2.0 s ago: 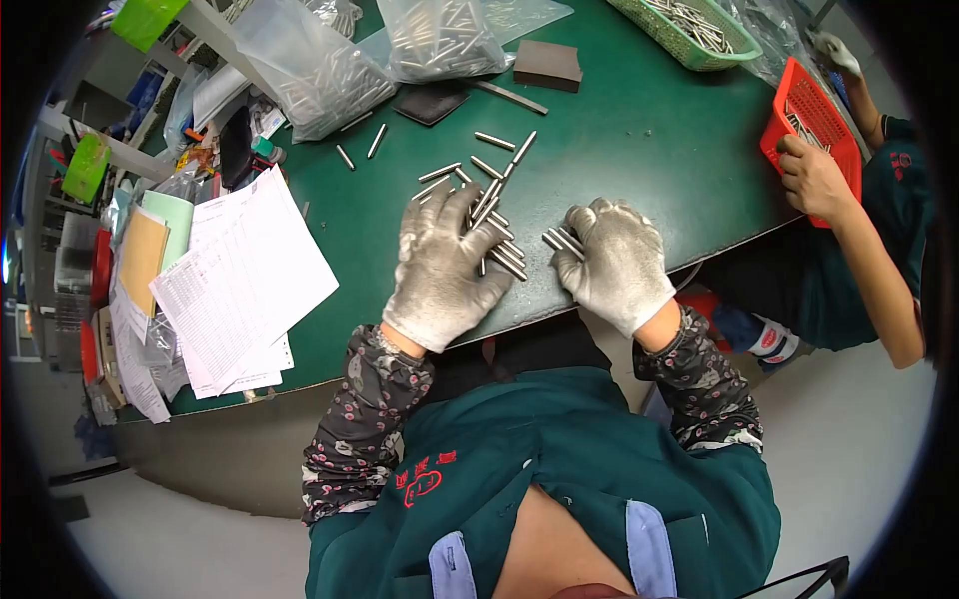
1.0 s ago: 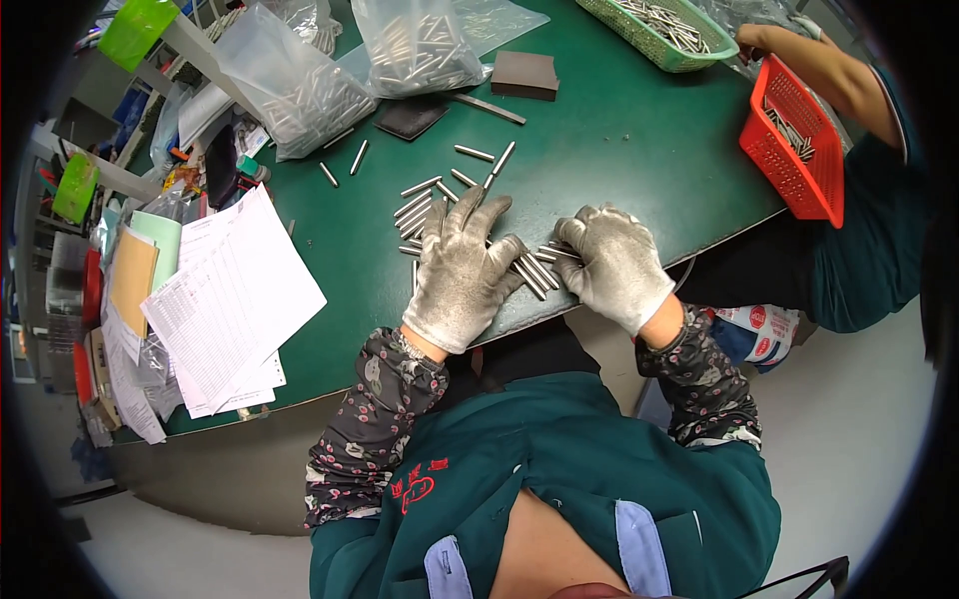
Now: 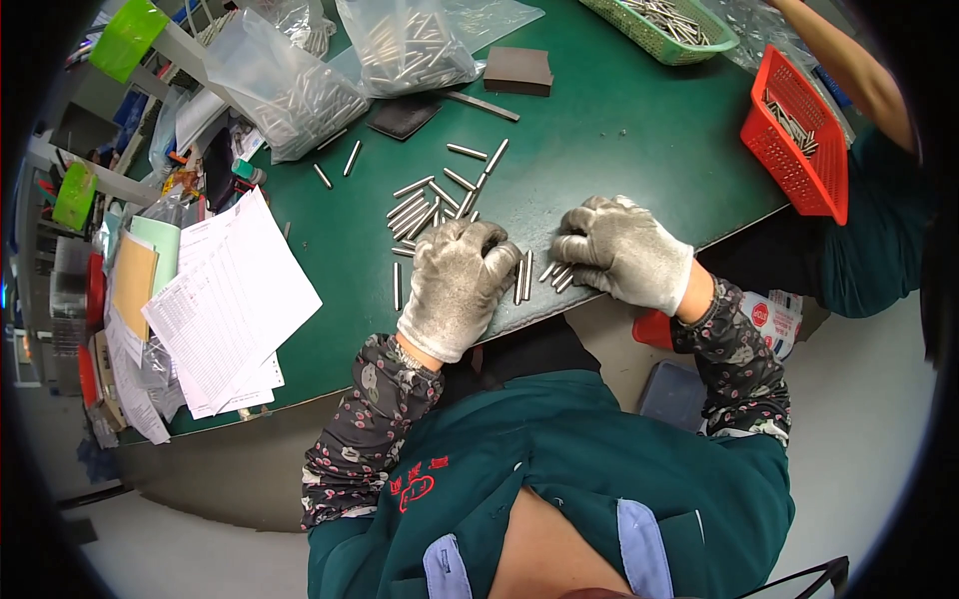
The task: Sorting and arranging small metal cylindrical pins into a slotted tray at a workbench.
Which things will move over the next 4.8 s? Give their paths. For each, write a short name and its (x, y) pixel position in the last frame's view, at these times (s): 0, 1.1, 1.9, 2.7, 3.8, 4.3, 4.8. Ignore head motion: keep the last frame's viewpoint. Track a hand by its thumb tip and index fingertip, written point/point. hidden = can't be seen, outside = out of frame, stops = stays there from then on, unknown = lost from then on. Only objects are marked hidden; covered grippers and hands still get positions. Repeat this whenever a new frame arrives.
left hand: (512, 277)/(514, 257) (515, 276)/(500, 268) (510, 283)/(504, 271) (482, 255)/(481, 229) (429, 283)/(437, 256) (478, 321)/(458, 276) (483, 337)/(461, 288)
right hand: (578, 275)/(559, 255) (543, 274)/(560, 221) (545, 280)/(554, 224) (547, 284)/(561, 227) (493, 278)/(476, 265) (527, 305)/(509, 265) (511, 306)/(500, 259)

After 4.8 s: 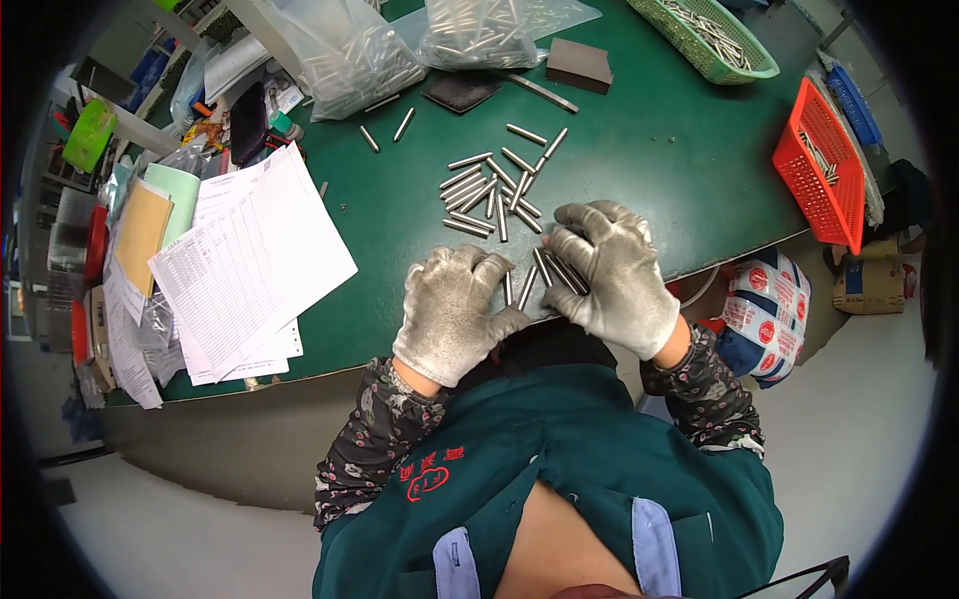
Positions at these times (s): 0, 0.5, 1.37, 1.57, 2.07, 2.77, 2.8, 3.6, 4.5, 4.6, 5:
row of steel pins: (551, 276) (543, 287) (565, 274) (563, 268) (544, 286) (570, 267) stops
steel pin: hidden hidden hidden hidden hidden (512, 191) (512, 191) (512, 191) (553, 182) (606, 190) (628, 217)
steel pin: hidden hidden hidden hidden hidden hidden hidden (393, 274) (474, 262) (481, 261) (492, 268)
left hand: (520, 322)/(504, 270) (531, 320)/(506, 264) (536, 316)/(514, 283) (538, 314)/(518, 259) (543, 312)/(526, 268) (551, 301)/(517, 255) (550, 304)/(516, 255) (555, 312)/(530, 257) (473, 271)/(468, 250) (478, 272)/(471, 253) (483, 277)/(484, 260)
right hand: (555, 293)/(550, 245) (543, 305)/(537, 260) (607, 277)/(598, 241) (592, 280)/(587, 234) (565, 302)/(559, 260) (609, 224)/(603, 210) (633, 210)/(627, 199) (591, 305)/(582, 233) (563, 183)/(556, 171) (613, 198)/(607, 183) (628, 229)/(623, 208)

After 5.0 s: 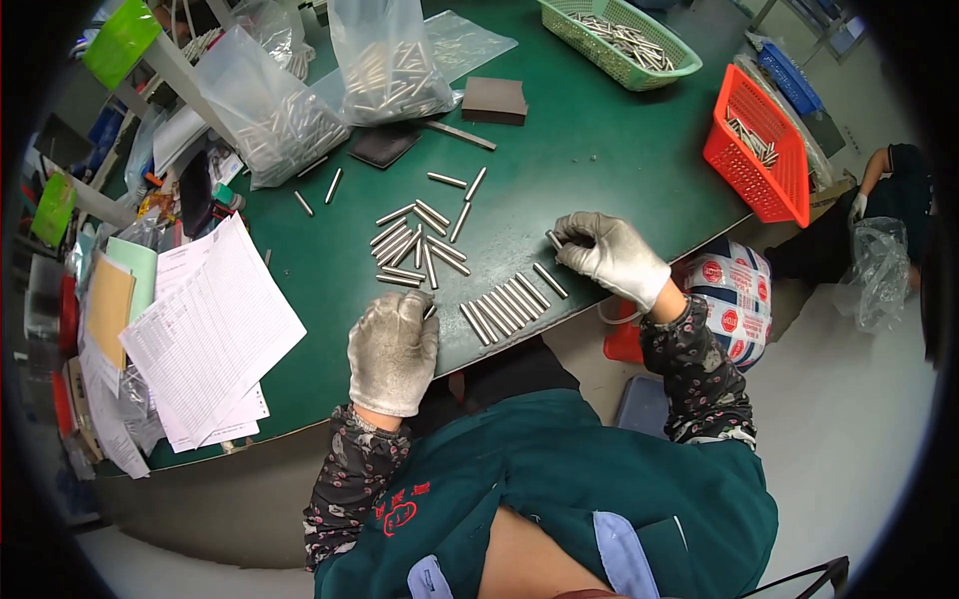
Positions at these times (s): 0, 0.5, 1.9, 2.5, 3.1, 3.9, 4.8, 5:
steel pin: (556, 241) (566, 222) hidden hidden hidden hidden hidden hidden
steel pin: (460, 222) (460, 222) (460, 222) (460, 222) (460, 222) (542, 228) (571, 232) (556, 267)
steel pin: hidden hidden hidden hidden hidden hidden (418, 320) (435, 347)
left hand: (424, 322)/(421, 306) (424, 321)/(421, 305) (486, 346)/(456, 302) (447, 298)/(420, 268) (430, 269)/(415, 251) (435, 262)/(427, 261) (411, 327)/(408, 316) (410, 348)/(423, 333)
right hand: (558, 252)/(552, 232) (573, 224)/(564, 214) (518, 342)/(509, 269) (472, 272)/(473, 236) (569, 232)/(548, 227) (561, 226)/(560, 221) (585, 244)/(573, 228) (590, 282)/(568, 272)

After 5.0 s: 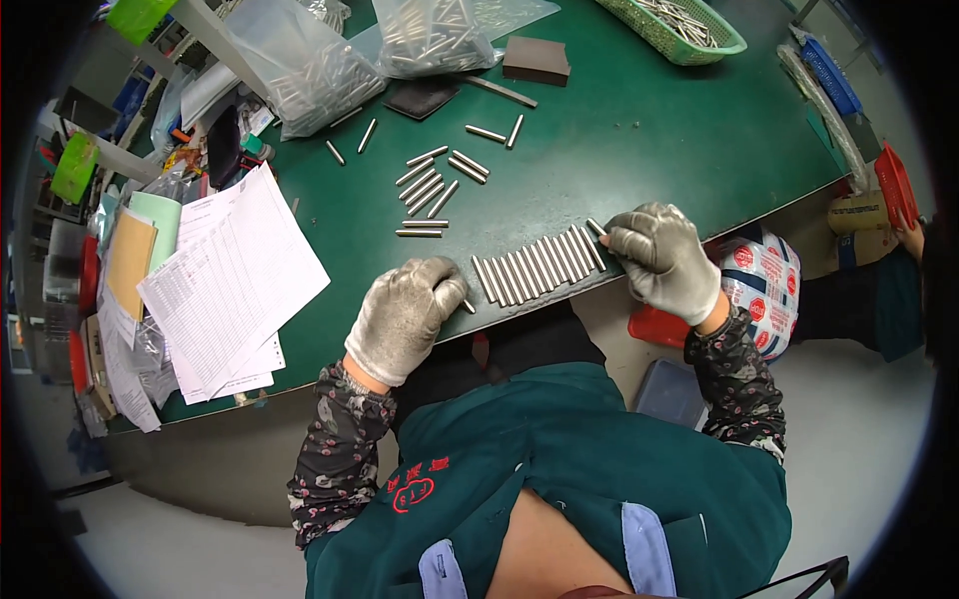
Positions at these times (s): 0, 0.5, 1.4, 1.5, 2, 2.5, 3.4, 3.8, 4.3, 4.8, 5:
dark brown sanding block: (536, 60) (536, 60) (536, 60) (536, 60) (536, 60) (536, 60) (536, 60) (530, 64) (568, 183) (570, 178) (587, 151)
steel pin: (466, 304) (477, 287) hidden hidden hidden hidden hidden hidden hidden hidden hidden
left hand: (440, 303)/(455, 289) (473, 313)/(462, 263) (515, 318)/(484, 261) (514, 315)/(485, 260) (508, 306)/(492, 257) (550, 238)/(515, 184) (529, 185)/(529, 183) stops
right hand: (629, 251)/(608, 239) (614, 237)/(603, 223) (593, 283)/(580, 221) (594, 283)/(581, 220) (595, 275)/(592, 213) (536, 228)/(537, 241) (556, 144)/(556, 142) (527, 96)/(522, 56) (568, 220)/(547, 165) (568, 206)/(554, 156) (582, 177)/(572, 137)

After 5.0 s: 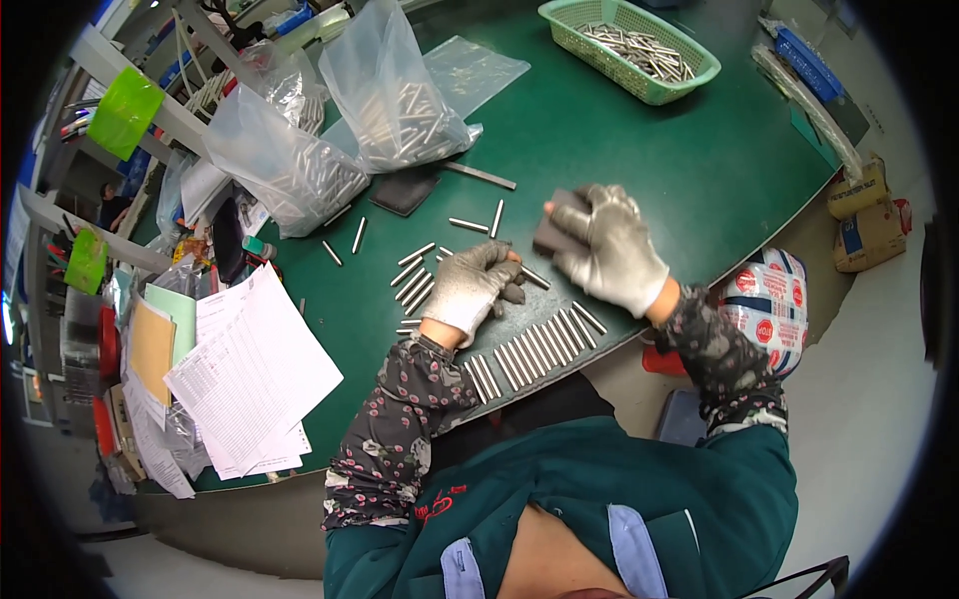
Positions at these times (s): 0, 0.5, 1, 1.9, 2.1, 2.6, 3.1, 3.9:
dark brown sanding block: (565, 225) (575, 224) (580, 222) (618, 168) stops
steel pin: (533, 277) (534, 280) (535, 272) (534, 266) (539, 268) (602, 262) (589, 305) (589, 306)
left hand: (513, 264)/(515, 257) (514, 266)/(517, 262) (514, 258)/(518, 255) (516, 254)/(517, 255) (520, 256)/(520, 254) (517, 278)/(519, 252) (524, 308)/(523, 288) (548, 301)/(568, 298)
right hand: (564, 248)/(550, 207) (573, 248)/(564, 198) (581, 255)/(571, 208) (645, 239)/(634, 220) (589, 284)/(587, 269) (614, 281)/(619, 270) (609, 299)/(610, 295) (606, 304)/(603, 299)

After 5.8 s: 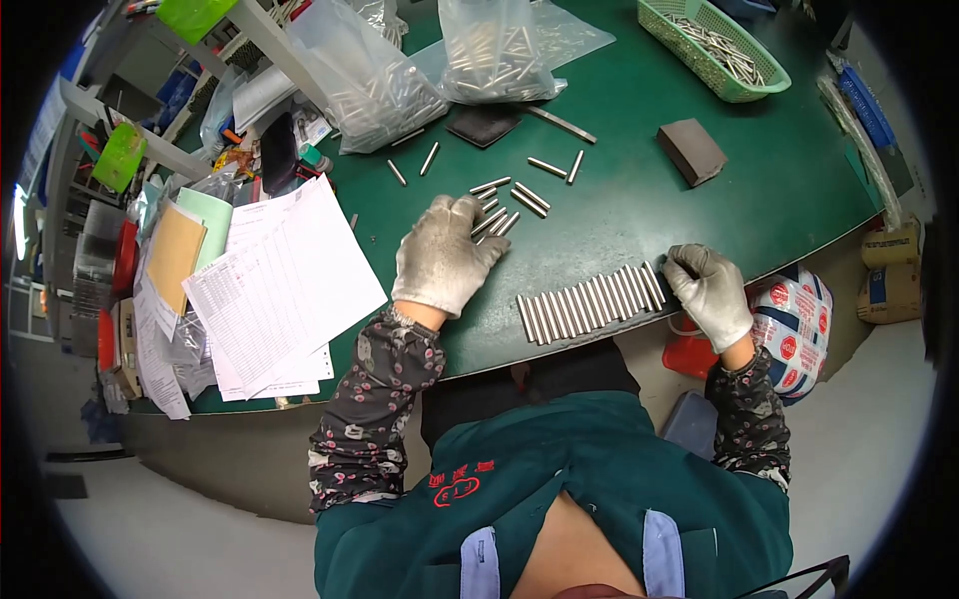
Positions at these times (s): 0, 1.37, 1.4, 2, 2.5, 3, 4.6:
left hand: (499, 245)/(479, 219) (515, 353)/(501, 298) (514, 354)/(501, 299) (504, 303)/(496, 294) (496, 307)/(506, 295) (506, 367)/(496, 301) (456, 321)/(477, 312)

